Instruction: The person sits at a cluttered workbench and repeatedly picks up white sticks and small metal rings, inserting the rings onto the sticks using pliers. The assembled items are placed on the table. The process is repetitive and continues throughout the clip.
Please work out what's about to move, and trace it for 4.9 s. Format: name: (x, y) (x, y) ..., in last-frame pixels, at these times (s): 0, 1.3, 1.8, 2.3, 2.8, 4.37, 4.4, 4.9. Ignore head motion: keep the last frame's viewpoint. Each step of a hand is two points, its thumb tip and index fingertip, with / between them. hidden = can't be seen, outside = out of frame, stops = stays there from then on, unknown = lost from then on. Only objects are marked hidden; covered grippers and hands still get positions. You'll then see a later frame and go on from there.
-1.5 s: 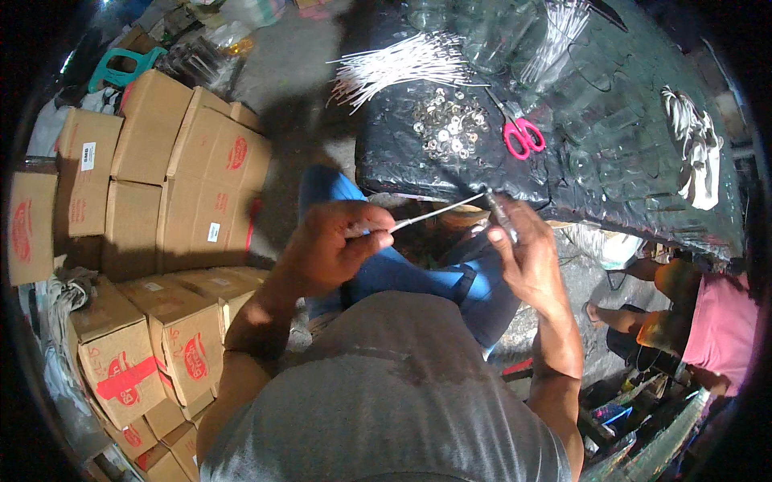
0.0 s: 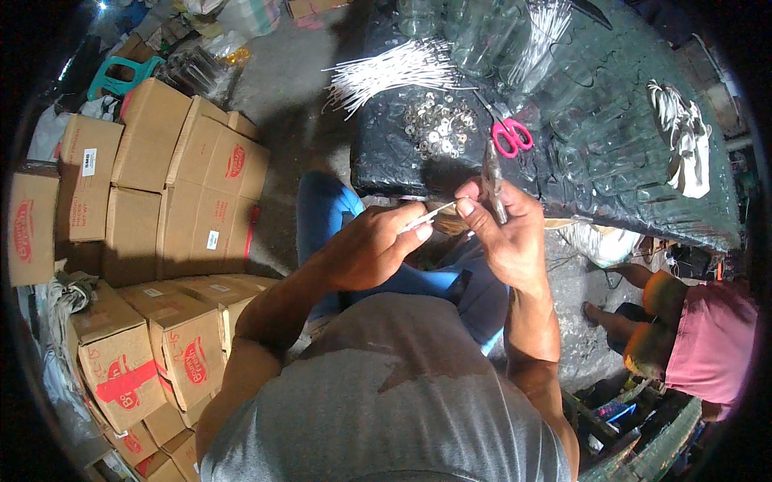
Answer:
metal pliers: (492, 181) (489, 202) (485, 200) (471, 213) (449, 229) (463, 223) (464, 218) (498, 208)
bundle of white sticks: (408, 225) (394, 224) (392, 220) (391, 212) (372, 204) (361, 230) (356, 219) (415, 94)
single white stick: (434, 213) (413, 253) (398, 268) (398, 264) (389, 246) (410, 215) (406, 200) hidden
small metal ring: (457, 202) (441, 216) (437, 213) (432, 212) (413, 194) (443, 207) (437, 190) hidden
left hand: (422, 229)/(418, 229) (429, 222)/(432, 221) (422, 224)/(428, 229) (423, 219)/(426, 219) (404, 210)/(414, 192) (377, 230)/(385, 213) (371, 214)/(377, 197) (398, 94)/(411, 81)
right hand: (463, 204)/(465, 196) (447, 219)/(445, 217) (444, 215)/(443, 212) (440, 217)/(443, 207) (450, 248)/(472, 257) (457, 240)/(468, 231) (463, 237)/(474, 226) (493, 222)/(499, 210)

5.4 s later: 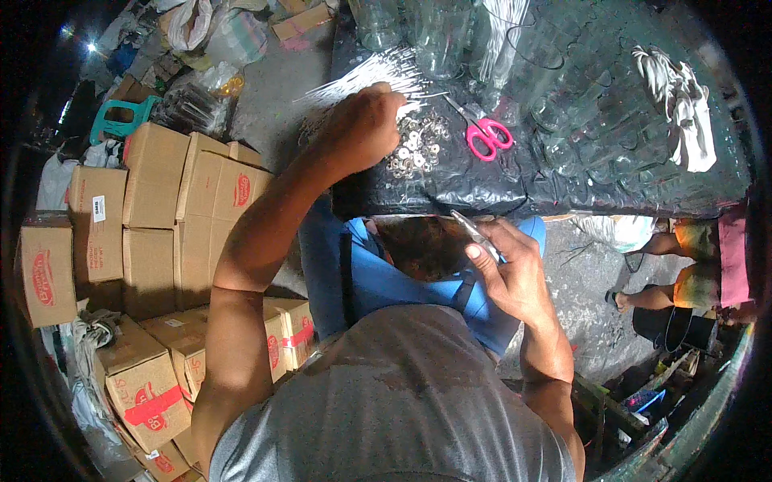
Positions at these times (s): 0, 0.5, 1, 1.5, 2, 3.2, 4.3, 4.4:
metal pliers: (476, 236) (473, 245) (469, 249) (469, 251) (469, 247) (454, 211) (443, 228) (444, 226)
bundle of white sticks: (405, 110) (403, 103) (401, 95) (414, 101) (423, 104) (366, 229) (389, 252) (387, 250)
small metal ring: hidden hidden hidden hidden hidden (414, 222) (420, 248) (420, 247)
left hand: (387, 120)/(401, 102) (398, 113)/(405, 111) (404, 107)/(403, 109) (414, 113)/(417, 111) (420, 119)/(424, 112) (403, 221)/(407, 223) (408, 258)/(414, 259) (408, 257)/(411, 256)
right hand: (469, 249)/(476, 230) (467, 259)/(475, 238) (465, 264)/(473, 243) (463, 264)/(471, 245) (461, 262)/(469, 240) (415, 233)/(420, 221) (424, 249)/(424, 243) (425, 249)/(423, 241)

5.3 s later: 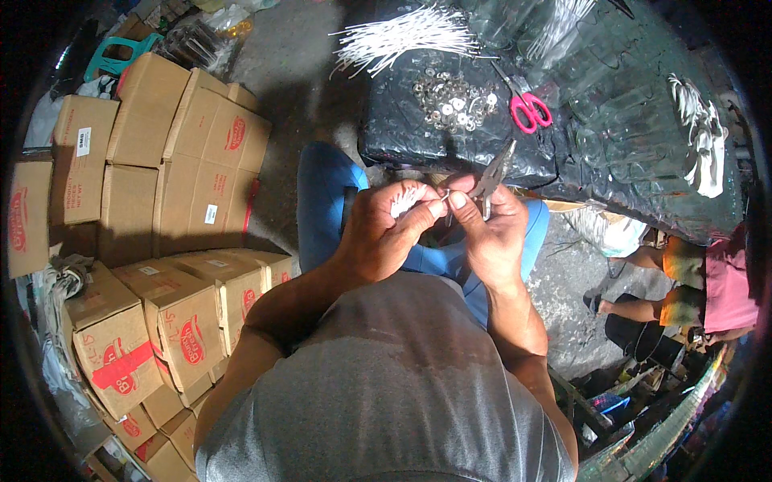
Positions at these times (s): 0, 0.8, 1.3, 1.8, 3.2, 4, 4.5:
metal pliers: (492, 178) (476, 196) (453, 204) (450, 202) (517, 102) (526, 114) (500, 175)
bundle of white sticks: (404, 202) (395, 200) (382, 194) (386, 194) (335, 54) (405, 205) (413, 198)
single white stick: (440, 200) (433, 195) (422, 182) (420, 185) hidden hidden hidden
small metal ring: (448, 194) (438, 192) (424, 180) (424, 181) hidden hidden hidden
left hand: (435, 205)/(438, 207) (425, 200)/(429, 202) (416, 187)/(422, 189) (417, 193)/(422, 195) (352, 55)/(347, 51) (423, 206)/(435, 207) (431, 200)/(434, 203)
right hand: (453, 195)/(451, 189) (443, 199)/(448, 187) (451, 224)/(479, 230) (446, 224)/(478, 225) (526, 130)/(528, 116) (510, 138)/(516, 133) (453, 188)/(451, 182)

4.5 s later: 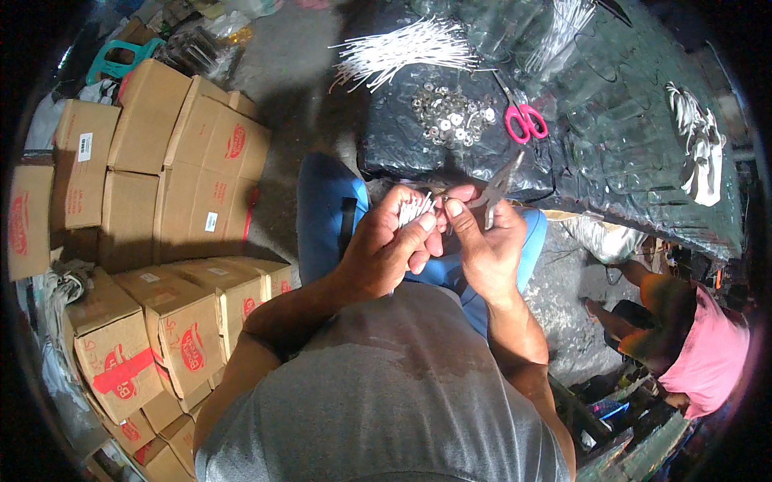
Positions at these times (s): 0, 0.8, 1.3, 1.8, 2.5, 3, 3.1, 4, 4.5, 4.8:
metal pliers: (497, 189) (481, 207) (484, 203) (447, 215) (446, 218) (501, 197) (501, 182) (479, 78) (480, 137) (515, 141)
bundle of white sticks: (411, 212) (404, 211) (388, 210) (379, 207) (387, 208) (350, 215) (334, 205) (349, 153) (396, 188) (400, 191)
single white stick: (434, 202) (430, 209) (424, 205) (420, 197) (422, 201) (429, 195) (427, 177) hidden hidden hidden
small metal ring: (445, 200) (435, 207) (430, 201) (423, 193) (426, 198) (487, 175) (484, 158) hidden hidden hidden
left hand: (429, 214)/(432, 217) (425, 213)/(428, 217) (415, 209)/(417, 208) (412, 201)/(414, 197) (417, 209)/(419, 206) (369, 214)/(373, 211) (352, 198)/(355, 195) (379, 153)/(389, 153) (430, 188)/(432, 185) (437, 194)/(438, 190)
right hand: (451, 203)/(449, 197) (443, 209)/(445, 204) (448, 214)/(461, 211) (445, 241)/(476, 248) (436, 242)/(465, 233) (484, 212)/(504, 213) (501, 198)/(515, 191) (494, 99)/(501, 92) (511, 166)/(511, 150) (506, 162)/(509, 152)

